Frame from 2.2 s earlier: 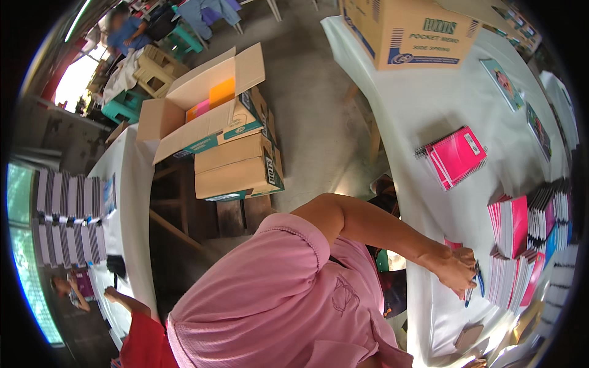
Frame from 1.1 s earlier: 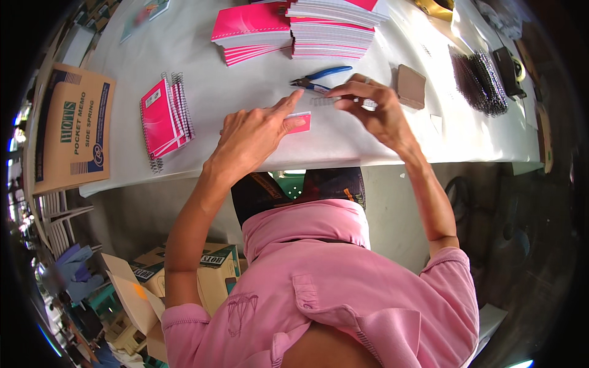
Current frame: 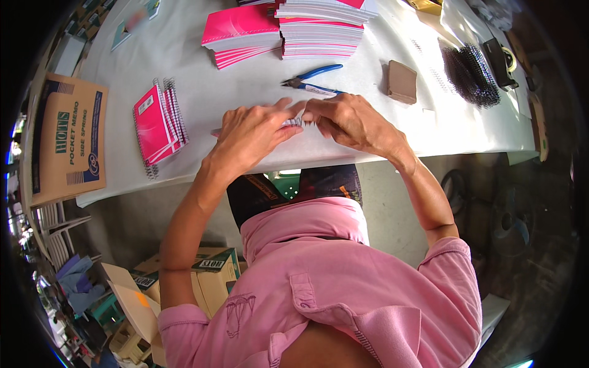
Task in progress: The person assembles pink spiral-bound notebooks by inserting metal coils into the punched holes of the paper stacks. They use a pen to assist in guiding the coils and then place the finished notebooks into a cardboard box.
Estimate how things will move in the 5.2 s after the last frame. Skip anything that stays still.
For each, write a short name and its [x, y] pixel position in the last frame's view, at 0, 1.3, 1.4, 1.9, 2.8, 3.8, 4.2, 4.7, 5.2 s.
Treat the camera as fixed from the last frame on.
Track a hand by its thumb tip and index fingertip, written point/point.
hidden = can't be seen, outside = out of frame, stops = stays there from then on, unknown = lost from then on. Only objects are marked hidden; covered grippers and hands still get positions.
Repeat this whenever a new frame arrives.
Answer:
pink notebook: [267, 128] [259, 114] [259, 124] [260, 121] [260, 139] [253, 125] [260, 121] [268, 119] [258, 110]
metal spiral coil: [308, 121] [323, 103] [328, 99] [320, 102] [323, 131] [307, 120] [297, 118] [283, 111] [264, 103]
brown rectangular pad: [401, 82] [304, 82] [304, 87] [323, 69] [326, 80] [286, 97] [282, 91] [272, 92] [363, 74]
left hand: [294, 130]/[300, 105] [273, 119]/[269, 97] [273, 119]/[269, 95] [270, 119]/[271, 100] [272, 144]/[277, 117] [264, 130]/[255, 84] [265, 120]/[223, 71] [265, 119]/[235, 76] [253, 121]/[258, 89]
right hand: [315, 129]/[311, 109] [319, 76]/[303, 81] [313, 86]/[303, 85] [295, 111]/[294, 97] [334, 105]/[328, 77] [300, 101]/[299, 100] [292, 94]/[293, 97] [288, 86]/[286, 93] [373, 90]/[369, 62]

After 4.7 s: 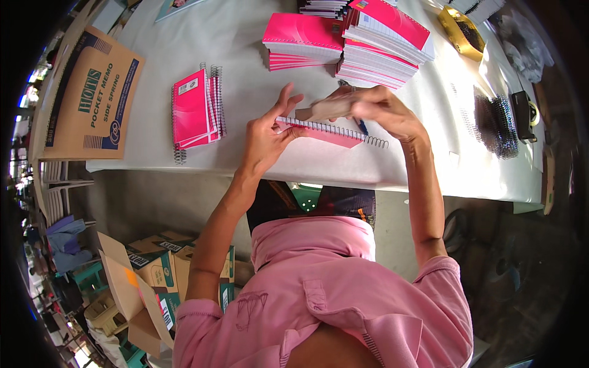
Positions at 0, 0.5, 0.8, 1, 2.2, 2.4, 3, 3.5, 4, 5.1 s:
pink notebook: [318, 133] [316, 124] [281, 99] [289, 109] [241, 89] [189, 95] [187, 108] stops
pink notebook: hidden hidden hidden hidden [303, 29] [303, 29] [291, 27] [323, 138] [316, 141] [320, 137]
metal spiral coil: [333, 130] [322, 119] [284, 95] [297, 112] [248, 87] [205, 89] [204, 99] stops
metal spiral coil: hidden hidden hidden hidden hidden hidden hidden [469, 102] [469, 102] [393, 134]
brown rectangular pad: [327, 109] [405, 108] [405, 108] [436, 131] stops
blue-handled pliers: [355, 109] [355, 109] [355, 109] [355, 109] [340, 119] [359, 109] [381, 115] stops
left hand: [309, 132]/[289, 82] [303, 132]/[311, 102] [275, 118]/[273, 83] [286, 133]/[277, 94] [252, 114]/[239, 77] [219, 125]/[201, 86] [308, 107]/[275, 63] [312, 148]/[318, 112] [337, 144]/[349, 106] [344, 140]/[355, 108]
right hand: [347, 108]/[337, 112] [412, 125]/[414, 98] [407, 135]/[402, 116] [442, 148]/[434, 125] [343, 129]/[336, 118] [360, 113]/[361, 98] [304, 47]/[299, 38] [333, 145]/[339, 132] [400, 119]/[409, 98] [380, 131]/[376, 125]

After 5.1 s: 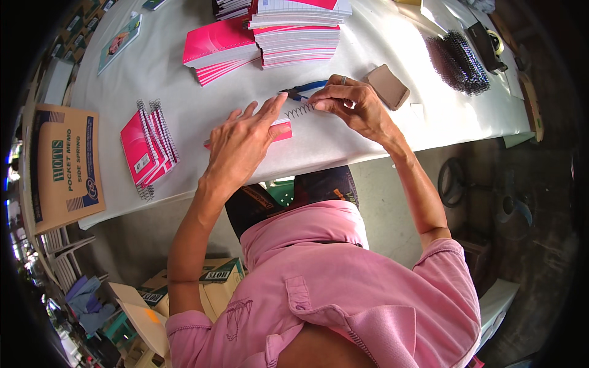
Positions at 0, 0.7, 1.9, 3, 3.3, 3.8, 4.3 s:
pink notebook: [258, 134] [257, 135] [249, 156] [246, 140] [240, 139] [240, 135] [241, 130]
metal spiral coil: [313, 108] [315, 108] [322, 151] [307, 135] [291, 128] [280, 122] [273, 121]
brown rectangular pad: [387, 86] [387, 86] [381, 84] [297, 113] [281, 106] [262, 108] [255, 98]
left hand: [284, 129]/[285, 94] [277, 130]/[281, 94] [281, 162]/[295, 120] [260, 145]/[260, 115] [254, 141]/[245, 107] [248, 141]/[234, 104] [238, 133]/[214, 84]
right hand: [316, 108]/[312, 103] [317, 120]/[306, 105] [391, 110]/[368, 77] [293, 114]/[288, 109] [286, 106]/[279, 103] [263, 107]/[262, 106] [254, 100]/[252, 97]

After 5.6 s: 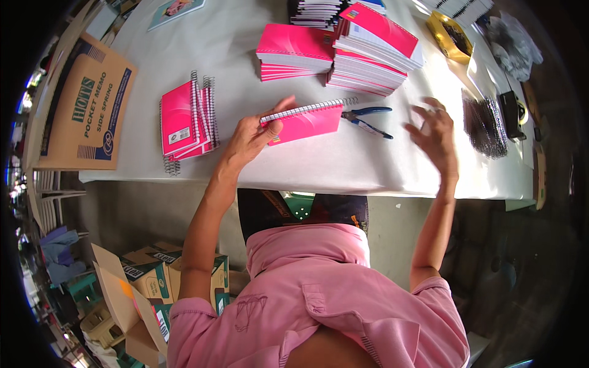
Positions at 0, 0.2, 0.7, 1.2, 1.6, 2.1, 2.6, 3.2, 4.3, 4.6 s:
pink notebook: [304, 124] [293, 101] [296, 109] [185, 90] [174, 86] [191, 121] [187, 123] stops
pink notebook: [295, 42] [295, 42] [295, 42] [295, 42] [295, 42] [295, 42] [295, 42] [295, 42] [282, 35] [312, 85]
metal spiral coil: [309, 109] [295, 98] [307, 108] [197, 86] [167, 88] [176, 135] [170, 138] stops
blue-handled pliers: [365, 119] [363, 116] [321, 148] [355, 121] [368, 126] stops
left hand: [287, 124]/[288, 98] [290, 120]/[281, 86] [287, 133]/[299, 96] [197, 114]/[187, 80] [138, 97]/[143, 71] [179, 117]/[176, 106] [188, 172]/[210, 163] [136, 136]/[148, 127] [275, 123]/[249, 79] [307, 115]/[300, 72]
right hand: [405, 130]/[413, 108] [357, 127]/[359, 104] [315, 157]/[314, 139] [352, 130]/[355, 112] [205, 115]/[182, 80] [200, 123]/[212, 103] [165, 92]/[190, 85] [221, 78]/[232, 76] [290, 48]/[292, 36] [309, 81]/[313, 77]

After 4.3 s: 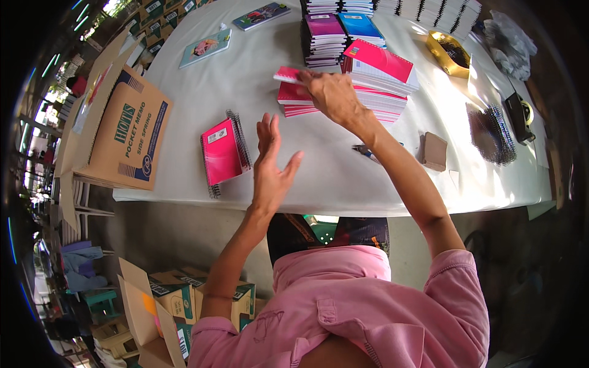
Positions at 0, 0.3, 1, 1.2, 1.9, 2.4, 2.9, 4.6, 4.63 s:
pink notebook: [299, 76] [325, 118] [327, 166] [321, 168] [322, 172] [329, 177] [330, 179] [324, 177] [325, 179]
metal spiral coil: hidden hidden hidden hidden [460, 115] [385, 171] [385, 158] [386, 170] [385, 169]
left hand: [298, 153]/[275, 116] [324, 144]/[314, 108] [340, 176]/[317, 113] [338, 174]/[344, 136] [341, 176]/[344, 146] [345, 176]/[347, 153] [345, 173]/[339, 159] [351, 180]/[352, 153] [352, 182]/[353, 155]
right hand: [307, 87]/[307, 77] [322, 115]/[326, 112] [327, 174]/[330, 165] [363, 163]/[366, 141] [456, 110]/[456, 114] [361, 168]/[356, 159] [355, 168]/[347, 159] [359, 174]/[360, 163] [360, 178]/[360, 167]

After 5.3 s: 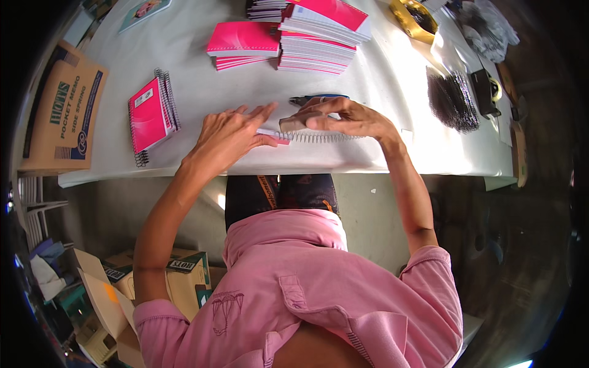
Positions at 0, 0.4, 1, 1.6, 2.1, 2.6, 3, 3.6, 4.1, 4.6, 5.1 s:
pink notebook: [258, 136] [260, 128] [254, 128] [257, 131] [250, 139] [248, 133] [247, 131] [245, 121] [251, 117] [255, 119] [252, 114]
metal spiral coil: [322, 138] [313, 119] [316, 113] [316, 124] [309, 138] [306, 124] [307, 131] [283, 117] [280, 112] [263, 113] [256, 101]
brown rectangular pad: [304, 121] [296, 105] [308, 83] [308, 83] [314, 89] [314, 90] [282, 104] [266, 91] [266, 85] [250, 93] [378, 91]
left hand: [271, 142]/[271, 102] [275, 132]/[269, 100] [272, 133]/[267, 115] [272, 138]/[266, 121] [256, 147]/[260, 118] [245, 140]/[264, 102] [248, 139]/[259, 97] [244, 125]/[241, 74] [245, 118]/[211, 76] [244, 117]/[217, 78] [233, 121]/[236, 92]
right hand: [323, 119]/[310, 114] [316, 107]/[299, 103] [290, 124]/[292, 112] [292, 129]/[288, 117] [316, 122]/[311, 91] [315, 120]/[311, 90] [296, 109]/[283, 108] [281, 92]/[272, 94] [278, 85]/[271, 93] [258, 94]/[261, 90] [334, 114]/[334, 86]

